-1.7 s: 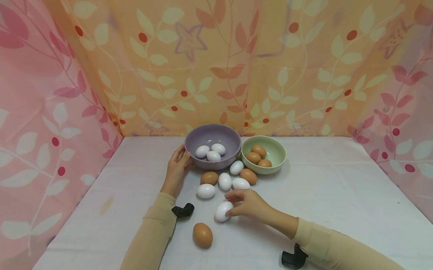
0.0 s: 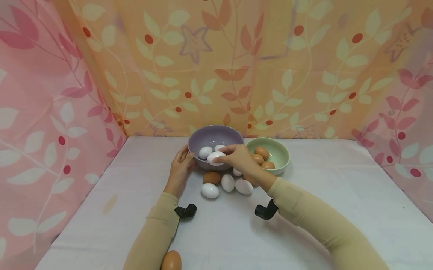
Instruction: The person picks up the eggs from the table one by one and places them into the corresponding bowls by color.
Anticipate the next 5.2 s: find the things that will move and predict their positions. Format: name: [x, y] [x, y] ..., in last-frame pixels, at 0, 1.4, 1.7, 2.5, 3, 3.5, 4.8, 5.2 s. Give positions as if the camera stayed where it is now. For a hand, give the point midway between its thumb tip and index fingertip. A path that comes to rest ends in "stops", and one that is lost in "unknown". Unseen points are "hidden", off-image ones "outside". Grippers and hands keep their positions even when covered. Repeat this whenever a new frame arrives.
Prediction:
white egg: [216, 158] [208, 154] stops
right hand: [214, 156] [205, 155] [206, 157] [208, 160] [209, 160] [207, 152] [197, 226] [190, 244]

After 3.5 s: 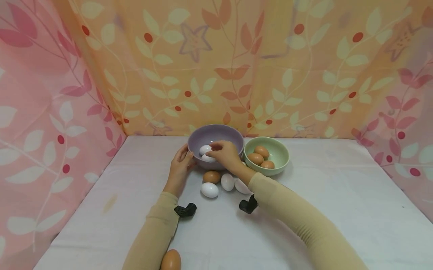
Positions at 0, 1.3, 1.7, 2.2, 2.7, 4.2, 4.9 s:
brown egg: [170, 261] [170, 261] [170, 261] [170, 261] [171, 261] [186, 246] [220, 196]
right hand: [206, 151] [197, 225] [189, 243] [180, 256] [174, 263] [184, 246] [218, 196]

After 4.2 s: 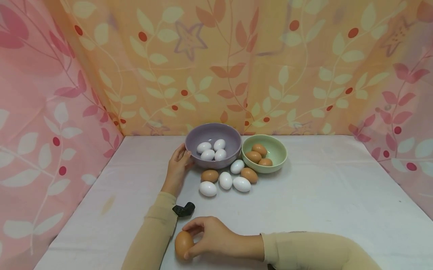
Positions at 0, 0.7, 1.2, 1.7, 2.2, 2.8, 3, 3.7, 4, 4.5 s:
brown egg: [184, 245] [218, 195] [235, 170] [249, 152] [251, 146] [250, 145] [251, 146] [253, 152] stops
right hand: [182, 246] [216, 195] [235, 169] [249, 149] [250, 142] [250, 142] [250, 143] [254, 144] [255, 148] [248, 167]

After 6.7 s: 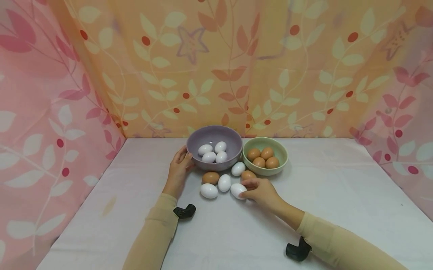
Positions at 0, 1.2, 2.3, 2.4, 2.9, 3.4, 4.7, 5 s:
white egg: [239, 191] [217, 153] [200, 149] [200, 149] [200, 152] [201, 155] stops
right hand: [239, 190] [217, 152] [199, 148] [199, 148] [199, 151] [200, 155] [245, 165] [249, 171]

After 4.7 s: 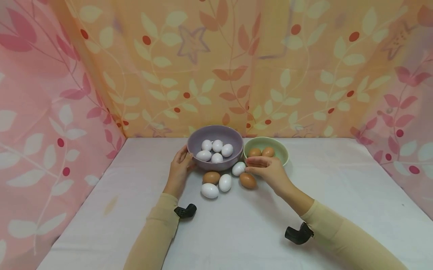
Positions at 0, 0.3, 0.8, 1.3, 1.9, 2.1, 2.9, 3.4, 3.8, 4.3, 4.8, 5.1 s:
brown egg: [248, 181] [248, 181] [248, 181] [248, 181] [245, 185] [243, 186] [254, 153] [255, 152] [253, 153] [252, 155] stops
right hand: [246, 164] [250, 171] [250, 176] [250, 176] [245, 182] [243, 183] [254, 150] [256, 149] [254, 151] [254, 151] [241, 161] [234, 171]

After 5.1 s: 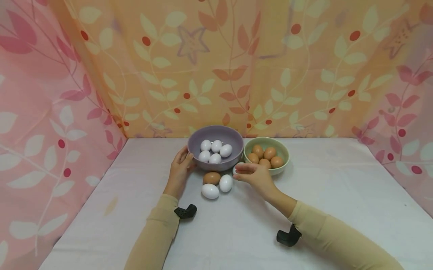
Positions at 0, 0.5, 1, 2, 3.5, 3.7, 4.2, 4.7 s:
white egg: [226, 183] [226, 183] [225, 183] [225, 184] [216, 148] stops
right hand: [235, 172] [229, 177] [226, 179] [222, 182] [214, 146] stops

